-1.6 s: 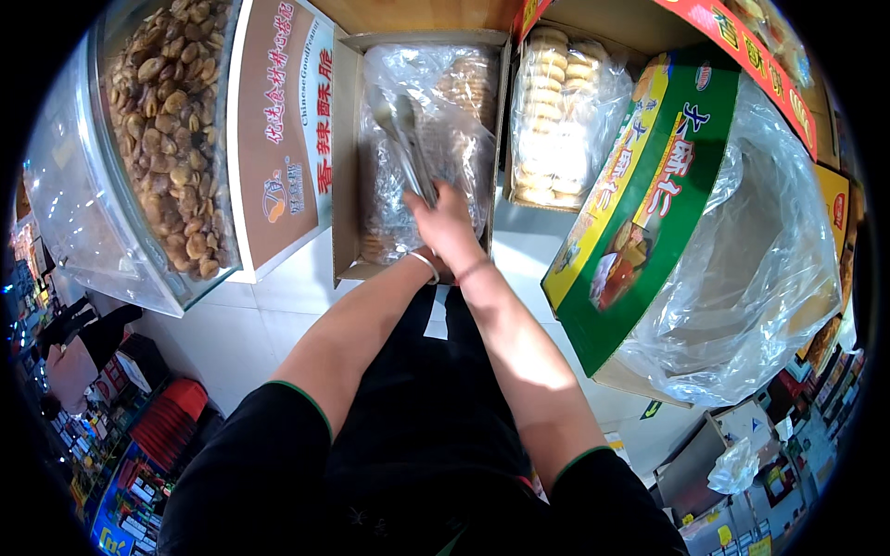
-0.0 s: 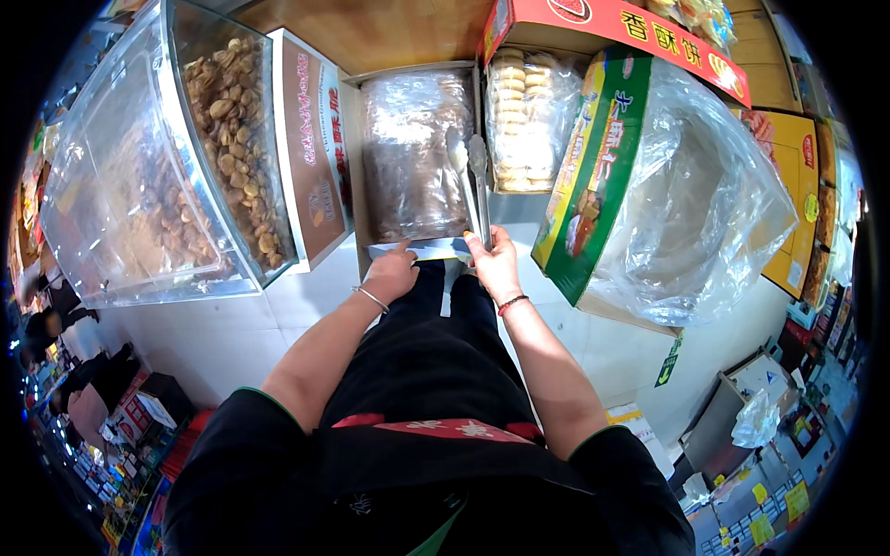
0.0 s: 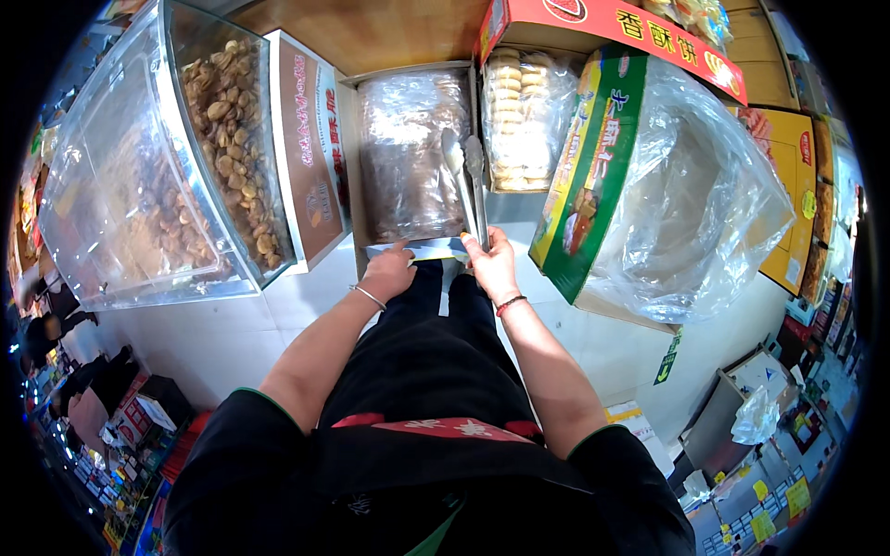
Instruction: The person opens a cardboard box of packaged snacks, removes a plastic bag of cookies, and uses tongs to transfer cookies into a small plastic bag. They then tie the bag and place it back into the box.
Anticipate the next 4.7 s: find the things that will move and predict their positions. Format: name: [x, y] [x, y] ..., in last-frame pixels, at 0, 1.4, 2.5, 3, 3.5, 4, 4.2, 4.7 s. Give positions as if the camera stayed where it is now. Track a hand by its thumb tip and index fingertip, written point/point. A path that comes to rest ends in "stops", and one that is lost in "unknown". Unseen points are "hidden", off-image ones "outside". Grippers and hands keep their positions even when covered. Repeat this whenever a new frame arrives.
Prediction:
metal tongs: [467, 183] [448, 157] [443, 166] stops
empty plastic-lined cardboard box with green flap: [658, 192] [658, 192] [699, 288] [707, 291] [684, 235] [674, 213] stops
left hand: [413, 271]/[411, 260] [438, 225]/[444, 217] [606, 347]/[608, 310] [651, 297]/[649, 273] [569, 247]/[568, 235] [578, 183]/[576, 159] [566, 147]/[547, 110] [600, 216]/[600, 210]
right hand: [463, 236]/[473, 235] [447, 195]/[461, 183] [686, 357]/[685, 349] [684, 346]/[677, 345] [677, 296]/[671, 296] [623, 271]/[621, 269] [622, 248]/[618, 243] [612, 158]/[614, 153]

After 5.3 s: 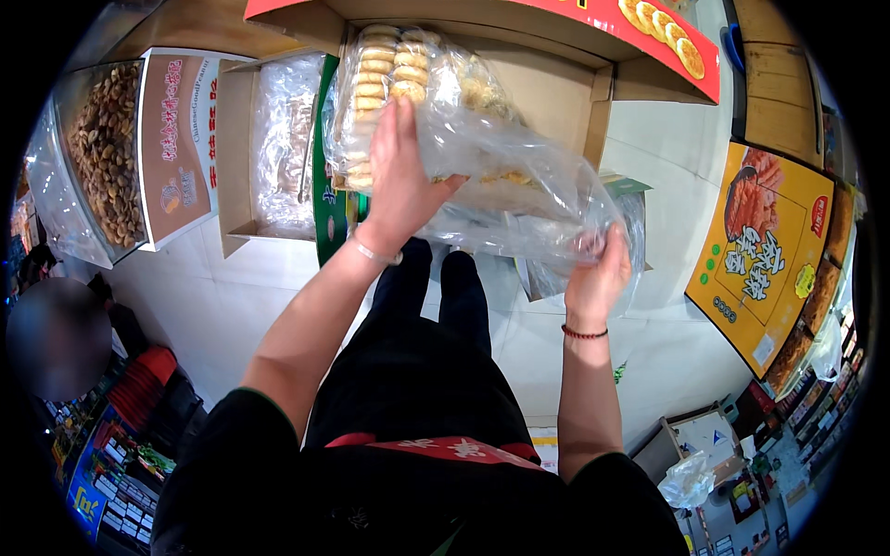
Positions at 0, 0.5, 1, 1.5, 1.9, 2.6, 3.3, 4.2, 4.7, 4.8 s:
metal tongs: [305, 164] [305, 164] [305, 164] [305, 164] [305, 164] [305, 164] [305, 164] [318, 141] [296, 152] [292, 164]
clear plastic bag of round cookies: [438, 125] [442, 142] [452, 154] [430, 145] [435, 140] [442, 151] [434, 117] stops
left hand: [447, 145]/[424, 106] [455, 277]/[469, 263] [393, 203]/[362, 157] [300, 191]/[278, 179] [450, 173]/[454, 158] [465, 175]/[466, 167] [408, 147]/[404, 122] [326, 181]/[314, 180] [290, 184]/[298, 198] [281, 203]/[290, 217]
right hand: [616, 230]/[599, 236] [492, 288]/[494, 229] [649, 224]/[633, 204] [498, 287]/[485, 269] [473, 285]/[472, 275] [499, 251]/[485, 251] [449, 110]/[486, 76] [405, 129]/[417, 90] stops

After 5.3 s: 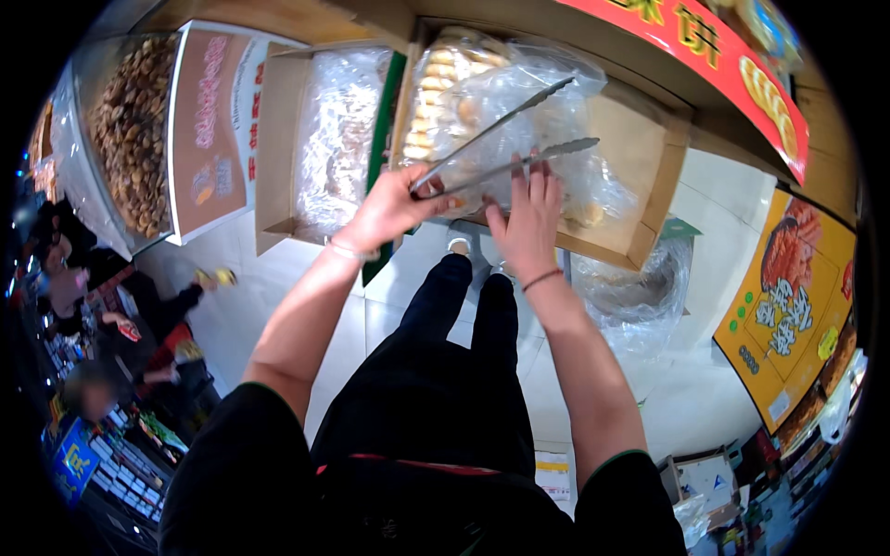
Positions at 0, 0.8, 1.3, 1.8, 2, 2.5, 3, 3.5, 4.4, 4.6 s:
metal tongs: [498, 146] [532, 106] [532, 106] [532, 106] [532, 106] hidden hidden hidden hidden hidden
empty plastic-lined cardboard box with green flap: [633, 285] [633, 285] [661, 305] [708, 454] [700, 487] outside outside outside [750, 533] [756, 529]
left hand: [448, 204]/[430, 198] [541, 328]/[550, 323] [547, 307]/[549, 302] [641, 322]/[646, 290] [675, 315]/[641, 286] [725, 385]/[683, 397] [685, 465]/[679, 460] [701, 519]/[701, 516] [748, 502]/[749, 498] [753, 498]/[754, 495]
right hand: [490, 199]/[515, 158] [561, 308]/[549, 313] [555, 299]/[551, 293] [607, 399]/[612, 388] [605, 423]/[610, 411] [590, 515]/[600, 500] [586, 552]/[592, 543] outside/[596, 555] [706, 514]/[698, 517] [718, 515]/[718, 513]

